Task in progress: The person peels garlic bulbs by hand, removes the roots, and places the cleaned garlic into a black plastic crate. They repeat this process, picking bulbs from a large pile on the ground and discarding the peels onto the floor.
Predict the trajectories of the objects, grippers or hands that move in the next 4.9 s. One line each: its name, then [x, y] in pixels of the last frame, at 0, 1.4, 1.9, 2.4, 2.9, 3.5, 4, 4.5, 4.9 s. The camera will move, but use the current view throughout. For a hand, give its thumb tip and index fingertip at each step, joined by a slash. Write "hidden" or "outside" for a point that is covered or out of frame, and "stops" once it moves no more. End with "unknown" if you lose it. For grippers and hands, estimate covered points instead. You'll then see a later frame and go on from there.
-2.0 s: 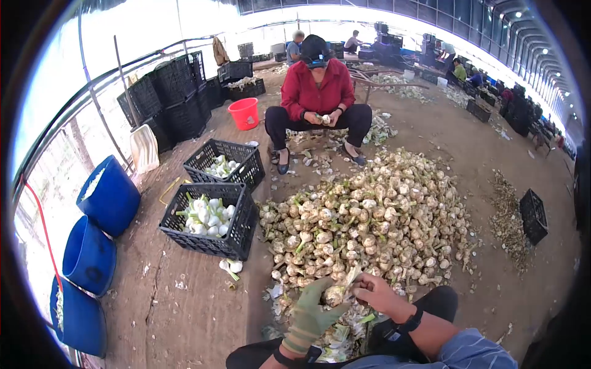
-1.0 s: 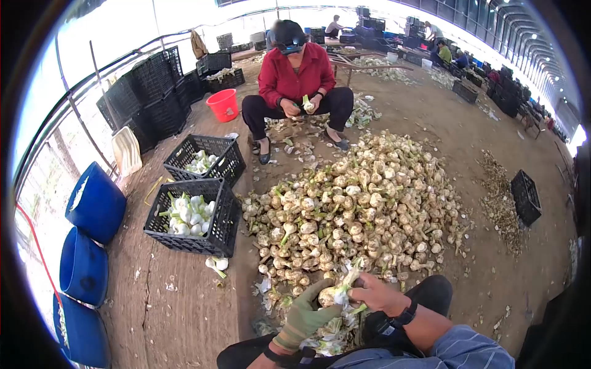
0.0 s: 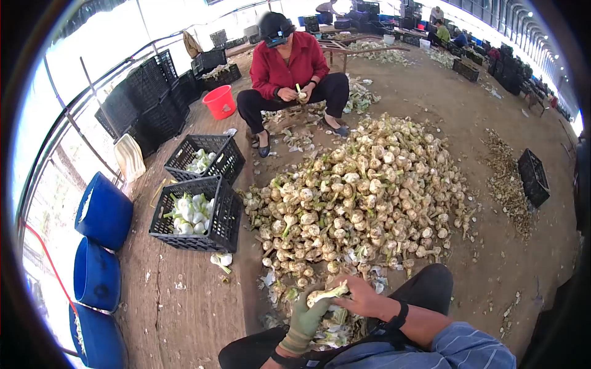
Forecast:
garlic bulb with stalk: [319, 297] [310, 304] [312, 305] [313, 301] [315, 313] [307, 306] [304, 303] [332, 285] [190, 157]
left hand: [324, 298]/[322, 285] [311, 306]/[313, 294] [309, 312]/[313, 295] [313, 306]/[319, 291] [318, 323]/[317, 297] [315, 312]/[303, 288] [312, 310]/[296, 288] [269, 284]/[249, 263] [211, 271]/[203, 260]
right hand: [332, 300]/[329, 285] [322, 309]/[316, 293] [326, 304]/[326, 298] [332, 293]/[328, 294] [346, 283]/[334, 284] [315, 307]/[316, 297] [325, 296]/[323, 284] [332, 275]/[328, 280] [255, 216]/[262, 214]

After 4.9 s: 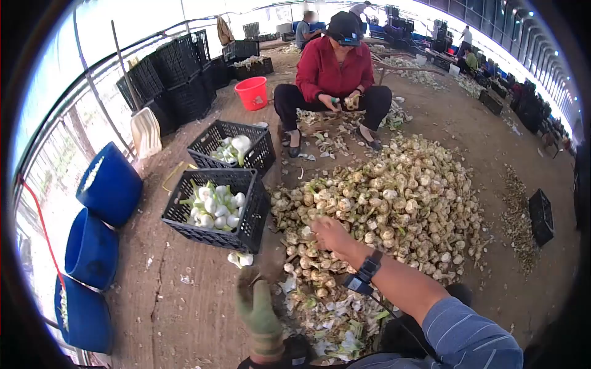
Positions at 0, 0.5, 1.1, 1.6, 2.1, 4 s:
garlic bulb with stalk: hidden hidden [341, 283] [369, 310] [370, 314] hidden
left hand: [264, 284]/[253, 269] [272, 281]/[262, 271] [353, 294]/[337, 275] [373, 320]/[362, 299] [377, 330]/[370, 305] unknown
right hand: [311, 223]/[312, 221] [352, 254]/[360, 249] [351, 267]/[347, 265] [379, 303]/[372, 292] [384, 305]/[377, 292] unknown

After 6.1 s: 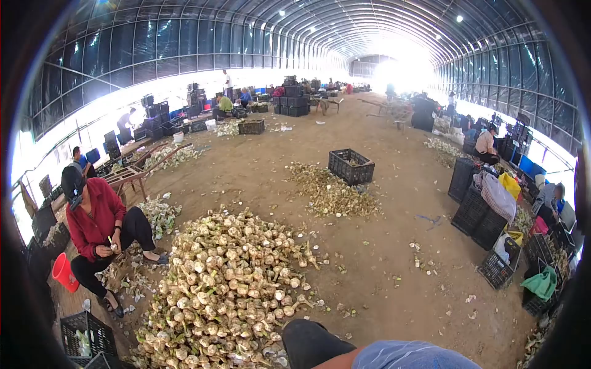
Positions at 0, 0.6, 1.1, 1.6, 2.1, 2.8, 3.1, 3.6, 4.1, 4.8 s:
garlic bulb with stalk: hidden hidden outside outside outside outside [72, 337] hidden hidden hidden

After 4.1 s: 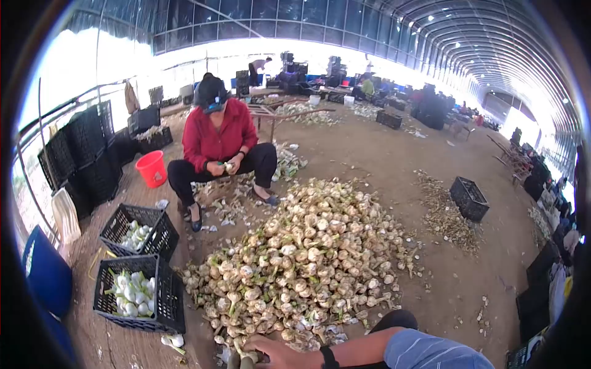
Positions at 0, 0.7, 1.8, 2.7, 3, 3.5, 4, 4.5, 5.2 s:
garlic bulb with stalk: [248, 355] outside outside outside outside outside outside outside outside
left hand: [249, 359]/[243, 349] outside/[281, 368] outside/[286, 368] outside/[285, 367] outside/[282, 368] outside outside/[287, 366] outside/[282, 365] outside/[281, 363]
right hand: [252, 365]/[243, 346] outside/[295, 366] outside/[293, 363] [293, 366]/[282, 353] outside/[284, 366] outside [311, 364]/[302, 360] outside outside/[298, 364]

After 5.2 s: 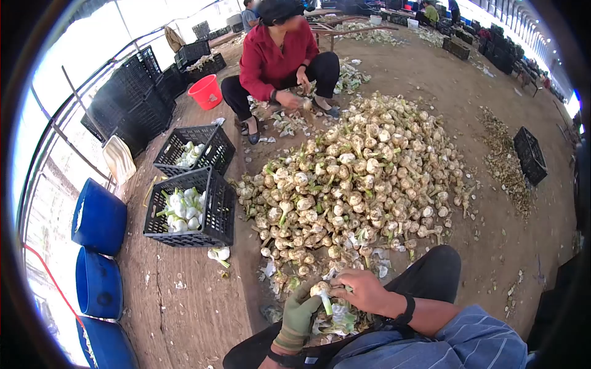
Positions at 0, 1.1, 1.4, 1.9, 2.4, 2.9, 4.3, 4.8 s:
garlic bulb with stalk: [320, 292] [319, 295] [323, 298] [322, 294] [306, 299] [316, 295] [326, 297] [330, 299]
left hand: [318, 298]/[317, 281] [309, 290]/[319, 282] [318, 294]/[324, 285] [317, 292]/[325, 285] [310, 298]/[314, 284] [317, 303]/[319, 282] [336, 304]/[325, 282] [339, 308]/[334, 286]
right hand: [333, 293]/[335, 284] [335, 288]/[336, 278] [341, 300]/[341, 292] [334, 293]/[335, 287] [323, 301]/[317, 296] [329, 301]/[322, 285] [332, 298]/[332, 287] [336, 298]/[336, 286]

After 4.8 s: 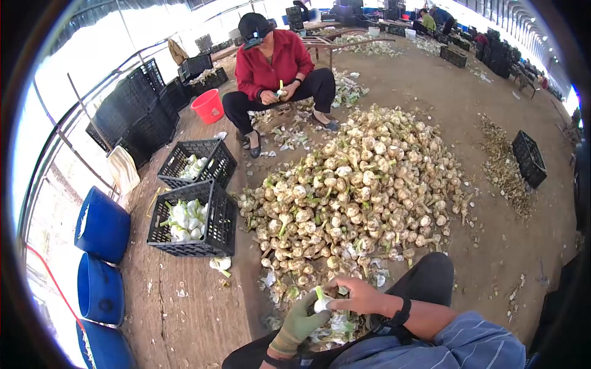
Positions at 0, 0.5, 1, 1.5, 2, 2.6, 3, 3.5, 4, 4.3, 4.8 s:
garlic bulb with stalk: [323, 304] [317, 300] [312, 306] [315, 299] [316, 304] [318, 299] [319, 296] [319, 297] [322, 294] [318, 297] [310, 311]
left hand: [332, 312]/[328, 292] [316, 307]/[315, 289] [312, 309]/[312, 293] [320, 306]/[312, 289] [315, 311]/[316, 299] [314, 306]/[317, 300] [310, 302]/[315, 299] [309, 301]/[310, 298] [318, 306]/[319, 305] [284, 294]/[287, 292] [314, 317]/[309, 295]
right hand: [329, 303]/[329, 292] [333, 304]/[330, 294] [339, 288]/[334, 285] [329, 308]/[321, 293] [328, 314]/[319, 306] [331, 306]/[328, 298] [329, 302]/[330, 294] [328, 297]/[333, 293] [330, 298]/[334, 291] [329, 297]/[329, 295] [319, 309]/[317, 299]

